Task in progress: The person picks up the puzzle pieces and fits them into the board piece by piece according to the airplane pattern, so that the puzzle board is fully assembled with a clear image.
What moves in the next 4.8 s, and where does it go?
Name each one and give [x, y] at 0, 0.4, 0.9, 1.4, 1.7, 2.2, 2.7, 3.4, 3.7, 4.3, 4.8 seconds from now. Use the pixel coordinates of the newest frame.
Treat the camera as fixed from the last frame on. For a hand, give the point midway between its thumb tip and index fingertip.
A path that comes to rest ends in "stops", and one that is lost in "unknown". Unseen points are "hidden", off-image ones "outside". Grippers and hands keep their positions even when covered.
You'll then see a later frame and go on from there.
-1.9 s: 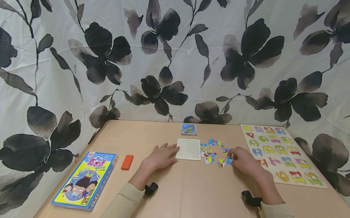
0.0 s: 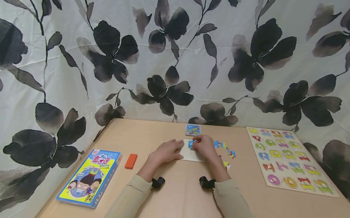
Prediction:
blue edge puzzle piece: [217, 144] [217, 144] [217, 144] [217, 144] [217, 144] [217, 144] [216, 144] [214, 145] [216, 144] [213, 142] [201, 141]
right hand: [192, 144] [188, 143] [187, 143] [186, 144] [187, 145] [190, 147] [212, 140] [216, 144] [216, 146] [214, 141] [202, 140]

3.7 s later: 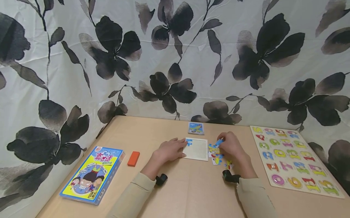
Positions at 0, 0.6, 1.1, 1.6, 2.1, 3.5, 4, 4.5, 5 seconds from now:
blue edge puzzle piece: [219, 143] [216, 141] [204, 140] [196, 141] stops
right hand: [219, 145] [217, 139] [205, 138] [197, 140] [197, 142] [196, 143] [217, 145] [233, 152] [233, 154]

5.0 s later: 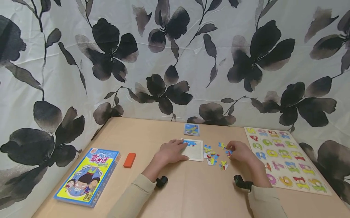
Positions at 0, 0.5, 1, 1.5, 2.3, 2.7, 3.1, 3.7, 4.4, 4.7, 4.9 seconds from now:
blue puzzle piece with red and yellow tail: [229, 152] [229, 151] [214, 145] [202, 144] [196, 144] stops
right hand: [228, 154] [229, 152] [212, 145] [202, 143] [197, 143] [197, 143] [197, 146] [199, 145] [208, 147] [207, 145] [204, 144]

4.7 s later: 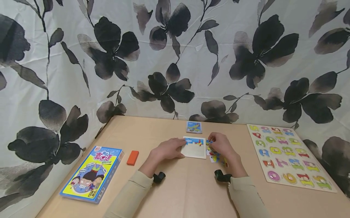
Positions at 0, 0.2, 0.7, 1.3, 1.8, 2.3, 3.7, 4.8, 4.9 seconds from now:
blue and yellow edge puzzle piece: [209, 142] [207, 142] [194, 146] [187, 147] stops
right hand: [209, 143] [206, 142] [196, 144] [189, 146] [190, 146] [188, 148] [189, 147] [223, 142] [224, 144]

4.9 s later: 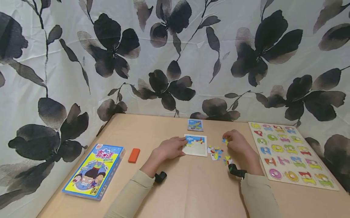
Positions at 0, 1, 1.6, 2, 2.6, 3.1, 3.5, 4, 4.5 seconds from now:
blue and yellow puzzle piece: [225, 140] [223, 142] [223, 142] [224, 141] [226, 142] [226, 141] [213, 136] [197, 144] [194, 145]
right hand: [226, 142] [221, 144] [222, 143] [223, 143] [223, 145] [223, 144] [211, 138] [197, 141] [194, 142]

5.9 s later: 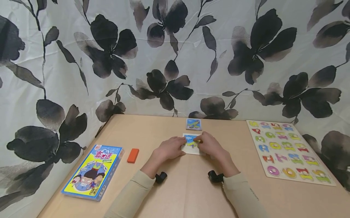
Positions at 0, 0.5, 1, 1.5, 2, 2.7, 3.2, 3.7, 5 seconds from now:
mostly yellow puzzle piece: [212, 149] [212, 149] [212, 149] [215, 149] [216, 148] [207, 139] [198, 142] stops
right hand: [197, 144] [211, 143] [212, 148] [214, 148] [215, 150] [206, 140] [200, 141] stops

